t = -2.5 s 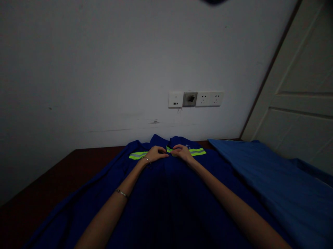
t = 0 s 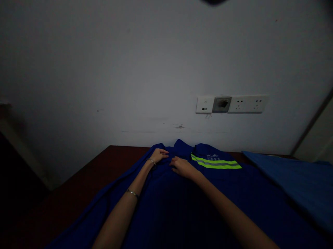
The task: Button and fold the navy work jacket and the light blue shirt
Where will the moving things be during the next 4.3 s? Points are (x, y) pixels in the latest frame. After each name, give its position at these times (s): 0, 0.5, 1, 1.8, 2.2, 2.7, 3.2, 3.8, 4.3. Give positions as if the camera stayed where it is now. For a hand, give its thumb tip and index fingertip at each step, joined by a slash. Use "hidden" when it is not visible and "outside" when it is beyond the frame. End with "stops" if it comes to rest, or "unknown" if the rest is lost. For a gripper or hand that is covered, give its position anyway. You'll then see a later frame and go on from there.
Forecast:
right hand: (173, 169)/(170, 167) (171, 161)/(170, 161) (174, 159)/(174, 160) (173, 159)/(173, 161) (173, 159)/(173, 161) (173, 159)/(173, 160) (174, 156)/(175, 154) (174, 156)/(173, 156) (177, 159)/(174, 160)

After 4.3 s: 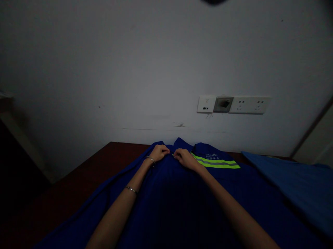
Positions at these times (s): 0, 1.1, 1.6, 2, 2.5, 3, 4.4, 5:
navy work jacket with reflective stripes: (185, 207) (190, 212) (190, 208) (193, 206) stops
left hand: (169, 153)/(170, 154) (172, 147)/(174, 145) (221, 176)/(220, 172) (214, 169)/(218, 170) (213, 161)/(215, 162) unknown
right hand: (176, 157)/(174, 157) (204, 149)/(201, 148) (234, 168)/(227, 164) (233, 169)/(226, 168) (227, 176)/(219, 173) (223, 177)/(218, 173) (226, 167)/(228, 169) (225, 167)/(226, 169)

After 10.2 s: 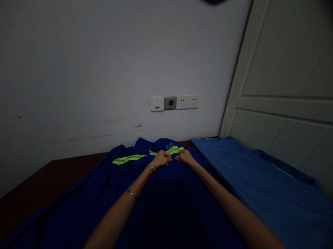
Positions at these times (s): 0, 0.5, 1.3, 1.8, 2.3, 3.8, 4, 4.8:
navy work jacket with reflective stripes: (150, 202) (150, 203) (148, 220) (150, 223) (150, 225) (151, 232) stops
left hand: (172, 160)/(171, 162) (170, 153)/(168, 157) (139, 160)/(145, 162) (147, 176)/(148, 175) (145, 179)/(145, 179) (149, 185)/(152, 183) stops
right hand: (177, 158)/(176, 154) (178, 155)/(179, 154) (147, 185)/(152, 179) (153, 186)/(152, 183) (156, 183)/(152, 178) (158, 179)/(153, 176) (156, 180)/(152, 178) (156, 183)/(155, 177)

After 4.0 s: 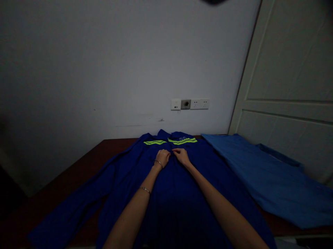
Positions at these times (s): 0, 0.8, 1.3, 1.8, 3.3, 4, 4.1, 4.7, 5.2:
navy work jacket with reflective stripes: (171, 181) (171, 181) (171, 181) (171, 181) (171, 182) (172, 185) (172, 185) (174, 187) (174, 186)
left hand: (170, 155)/(171, 155) (170, 154)/(170, 156) (170, 155)/(171, 156) (170, 153)/(170, 154) (166, 155)/(166, 155) (167, 169)/(168, 168) (167, 169)/(168, 168) (169, 173)/(172, 170) (170, 173)/(171, 172)
right hand: (175, 152)/(171, 151) (174, 154)/(173, 151) (174, 154)/(171, 151) (175, 153)/(171, 150) (177, 158)/(174, 157) (176, 176)/(174, 174) (176, 176)/(173, 175) (184, 173)/(178, 163) (181, 172)/(175, 163)

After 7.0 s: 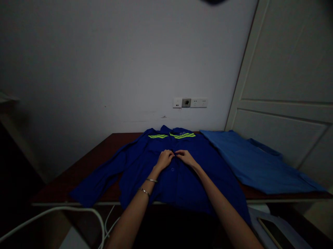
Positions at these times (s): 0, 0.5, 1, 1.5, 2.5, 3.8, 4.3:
left hand: (174, 155)/(174, 156) (173, 155)/(173, 156) (173, 155)/(174, 157) (172, 155)/(174, 157) (172, 155)/(172, 156) (172, 171)/(173, 171) (172, 174)/(172, 171)
right hand: (177, 156)/(174, 153) (177, 152)/(174, 154) (176, 154)/(174, 151) (175, 157)/(174, 152) (175, 156)/(175, 150) (178, 174)/(176, 173) (180, 178)/(179, 177)

